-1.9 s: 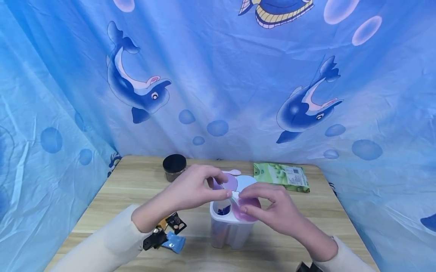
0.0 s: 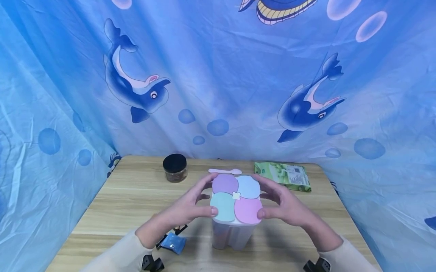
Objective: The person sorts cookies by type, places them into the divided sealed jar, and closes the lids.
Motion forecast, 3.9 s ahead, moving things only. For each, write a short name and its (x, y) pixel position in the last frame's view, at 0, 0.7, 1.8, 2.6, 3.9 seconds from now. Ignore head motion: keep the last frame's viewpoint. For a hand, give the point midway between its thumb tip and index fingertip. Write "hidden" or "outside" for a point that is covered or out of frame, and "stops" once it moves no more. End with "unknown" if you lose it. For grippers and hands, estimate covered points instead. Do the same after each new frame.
divided plastic jar with pastel flip lids: (234, 213) (234, 212) (234, 213) (231, 205) (230, 200)
left hand: (214, 191) (210, 193) (201, 237) (194, 208) (198, 179)
right hand: (253, 194) (252, 190) (254, 191) (263, 195) (253, 218)

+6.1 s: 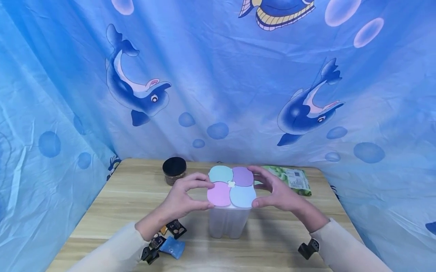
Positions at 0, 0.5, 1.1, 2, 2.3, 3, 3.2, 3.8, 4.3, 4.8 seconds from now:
left hand: (210, 198) (209, 198) (208, 194) (214, 176) (215, 176) (216, 174) (216, 174) (216, 174) (196, 181) (162, 215)
right hand: (247, 185) (246, 185) (246, 185) (246, 185) (245, 185) (244, 184) (239, 184) (235, 190) stops

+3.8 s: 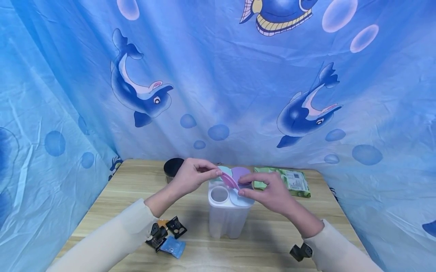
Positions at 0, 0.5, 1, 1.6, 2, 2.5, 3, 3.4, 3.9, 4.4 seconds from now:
orange cookie packet: (161, 224) (161, 224) (161, 224) (161, 223) (161, 221) (162, 218) (161, 217) (159, 211) (178, 189) (203, 186)
left hand: (217, 174) (197, 180) (163, 214) (153, 230) (152, 231) (152, 226) (152, 223) (149, 214) (166, 189) (195, 181)

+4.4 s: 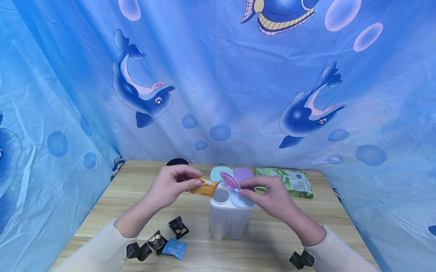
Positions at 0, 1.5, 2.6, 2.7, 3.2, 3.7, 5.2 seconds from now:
black cookie packet: (178, 227) (178, 227) (178, 227) (178, 227) (179, 228) (180, 227) (191, 186)
left hand: (197, 182) (217, 196) (175, 212) (175, 214) (175, 220) (175, 223) (182, 182)

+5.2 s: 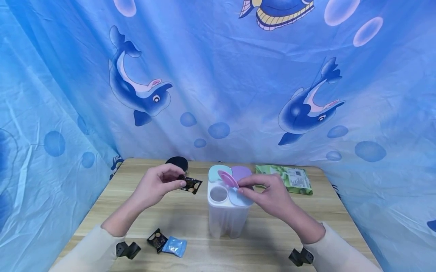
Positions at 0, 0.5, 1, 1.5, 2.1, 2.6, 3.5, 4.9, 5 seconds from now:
black cookie packet: (190, 184) (213, 187) (219, 193) (222, 195) (220, 196) hidden hidden hidden hidden
left hand: (180, 181) (204, 183) (215, 191) (216, 194) (220, 197) (218, 198) (168, 207) (154, 240) (154, 240)

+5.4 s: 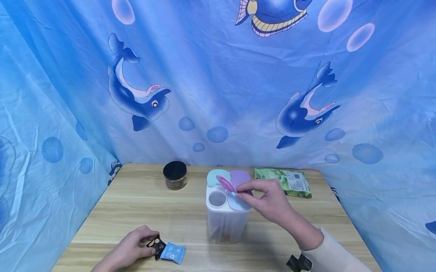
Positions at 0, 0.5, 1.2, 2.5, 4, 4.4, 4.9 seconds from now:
black cookie packet: (156, 246) (155, 243) (160, 221) (218, 195) hidden hidden hidden
blue cookie packet: (173, 253) (169, 250) (171, 233) stops
left hand: (153, 245) (149, 243) (151, 218) (210, 191) (201, 194) (179, 200) (167, 216)

